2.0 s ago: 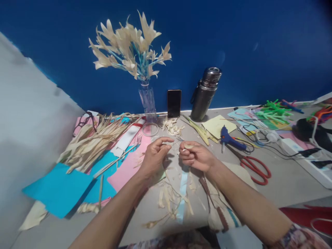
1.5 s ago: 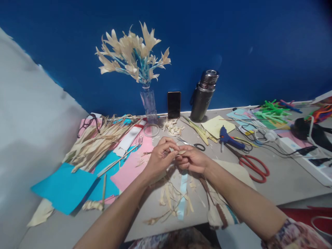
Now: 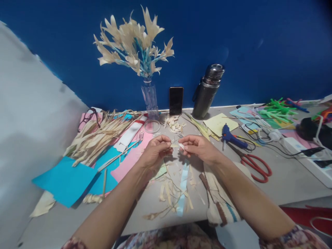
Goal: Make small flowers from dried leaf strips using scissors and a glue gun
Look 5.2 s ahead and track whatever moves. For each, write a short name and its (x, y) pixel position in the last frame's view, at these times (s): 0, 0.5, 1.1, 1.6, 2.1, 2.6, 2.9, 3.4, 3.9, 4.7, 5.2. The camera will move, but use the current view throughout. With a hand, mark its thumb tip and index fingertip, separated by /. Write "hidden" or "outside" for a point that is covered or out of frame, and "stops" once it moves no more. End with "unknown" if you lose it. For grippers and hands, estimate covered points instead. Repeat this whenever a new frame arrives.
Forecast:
small dried-leaf flower (bunch of petals): (176, 145) (178, 149) (177, 148) (178, 151) (177, 153) (177, 155) (176, 157) (175, 155) (178, 147) (182, 146) (182, 147)
left hand: (174, 144)/(169, 142) (176, 148)/(172, 146) (176, 150)/(173, 148) (177, 151)/(175, 149) (177, 152)/(176, 147) (178, 153)/(177, 148) (180, 154)/(178, 149) (179, 151)/(177, 146) (179, 147)/(176, 151) (184, 149)/(183, 154) (186, 151)/(181, 153)
right hand: (182, 148)/(179, 144) (184, 146)/(185, 146) (179, 150)/(181, 149) (181, 149)/(182, 150) (179, 152)/(181, 154) (177, 154)/(179, 157) (176, 157)/(179, 159) (174, 157)/(179, 160) (179, 149)/(183, 154) (182, 142)/(186, 148) (181, 144)/(184, 148)

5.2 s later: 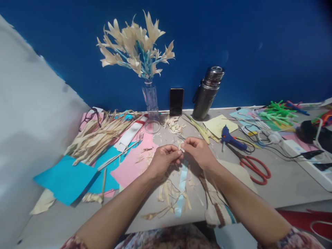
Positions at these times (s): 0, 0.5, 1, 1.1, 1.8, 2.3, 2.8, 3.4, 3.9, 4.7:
small dried-leaf flower (bunch of petals): (181, 148) (179, 148) (181, 145) (181, 145) (180, 149) (169, 138) (170, 141) (178, 148) (174, 142) (177, 145)
left hand: (185, 152)/(180, 154) (182, 151)/(180, 153) (184, 152)/(180, 149) (183, 151)/(179, 150) (179, 148)/(175, 147) (171, 140)/(168, 141) (170, 141)/(167, 141) (180, 150)/(175, 151) (174, 143)/(170, 144) (176, 147)/(175, 145)
right hand: (180, 145)/(183, 149) (179, 146)/(182, 150) (181, 143)/(184, 148) (181, 144)/(183, 148) (182, 145)/(181, 146) (191, 135)/(189, 142) (184, 154)/(183, 154) (179, 155)/(181, 155) (174, 151)/(175, 150) (178, 146)/(180, 148)

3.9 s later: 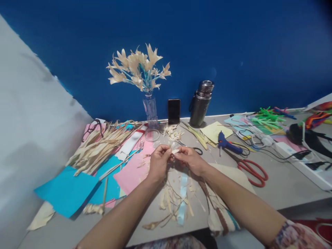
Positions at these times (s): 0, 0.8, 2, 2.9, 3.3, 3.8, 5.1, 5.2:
small dried-leaf flower (bunch of petals): (174, 149) (177, 151) (171, 148) (156, 133) (159, 141) (161, 147) (170, 160) (172, 160)
left hand: (174, 149)/(170, 150) (176, 153)/(175, 151) (175, 150)/(172, 152) (165, 139)/(161, 141) (164, 147)/(160, 147) (164, 153)/(158, 153) (169, 160)/(165, 160) (170, 161)/(167, 161)
right hand: (175, 156)/(175, 156) (178, 152)/(180, 154) (179, 153)/(179, 155) (188, 146)/(188, 147) (187, 148)/(186, 150) (186, 149)/(186, 151) (175, 157)/(175, 164) (173, 159)/(174, 164)

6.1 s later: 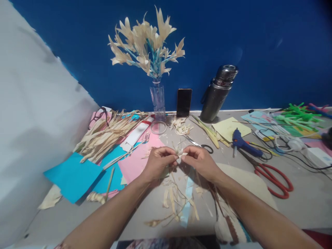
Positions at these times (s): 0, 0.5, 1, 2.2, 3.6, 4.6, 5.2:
small dried-leaf flower (bunch of petals): (179, 156) (180, 158) (179, 157) (180, 154) (180, 153) (161, 139) (158, 140)
left hand: (179, 157)/(176, 156) (181, 160)/(177, 159) (180, 157)/(177, 158) (179, 156)/(176, 158) (178, 158)/(176, 160) (163, 144)/(159, 147) (161, 143)/(158, 145)
right hand: (182, 158)/(182, 158) (182, 157)/(184, 161) (182, 157)/(184, 161) (179, 158)/(182, 160) (180, 155)/(186, 161) (194, 155)/(194, 158) (176, 146)/(178, 149)

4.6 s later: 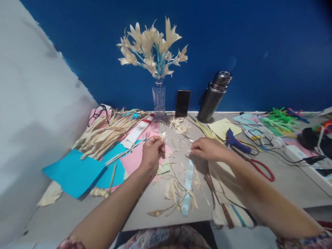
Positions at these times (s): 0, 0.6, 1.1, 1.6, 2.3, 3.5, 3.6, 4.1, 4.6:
small dried-leaf flower (bunch of petals): (163, 136) (160, 137) (159, 135) (167, 139) (173, 143) (175, 143) (176, 143) (175, 145) (168, 137)
left hand: (165, 140)/(162, 143) (163, 139)/(160, 142) (162, 138)/(160, 141) (170, 140)/(165, 142) (174, 146)/(173, 147) (175, 145)/(173, 148) (176, 145)/(174, 149) (175, 146)/(174, 148) (168, 139)/(165, 142)
right hand: (193, 151)/(192, 154) (176, 144)/(177, 146) (173, 142)/(175, 145) (169, 150)/(174, 153) (171, 146)/(174, 151) (175, 143)/(176, 143) (174, 144)/(176, 145) (177, 143)/(178, 145) (180, 151)/(181, 152)

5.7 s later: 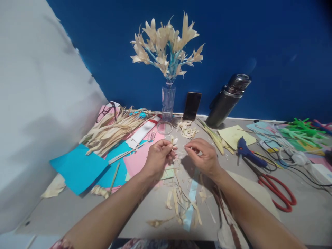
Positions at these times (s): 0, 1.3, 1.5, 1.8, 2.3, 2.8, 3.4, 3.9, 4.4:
small dried-leaf flower (bunch of petals): (174, 142) (180, 147) (180, 147) (181, 148) (179, 146) (179, 147) (178, 149) (177, 148) (180, 148)
left hand: (176, 145)/(172, 147) (179, 148)/(177, 150) stops

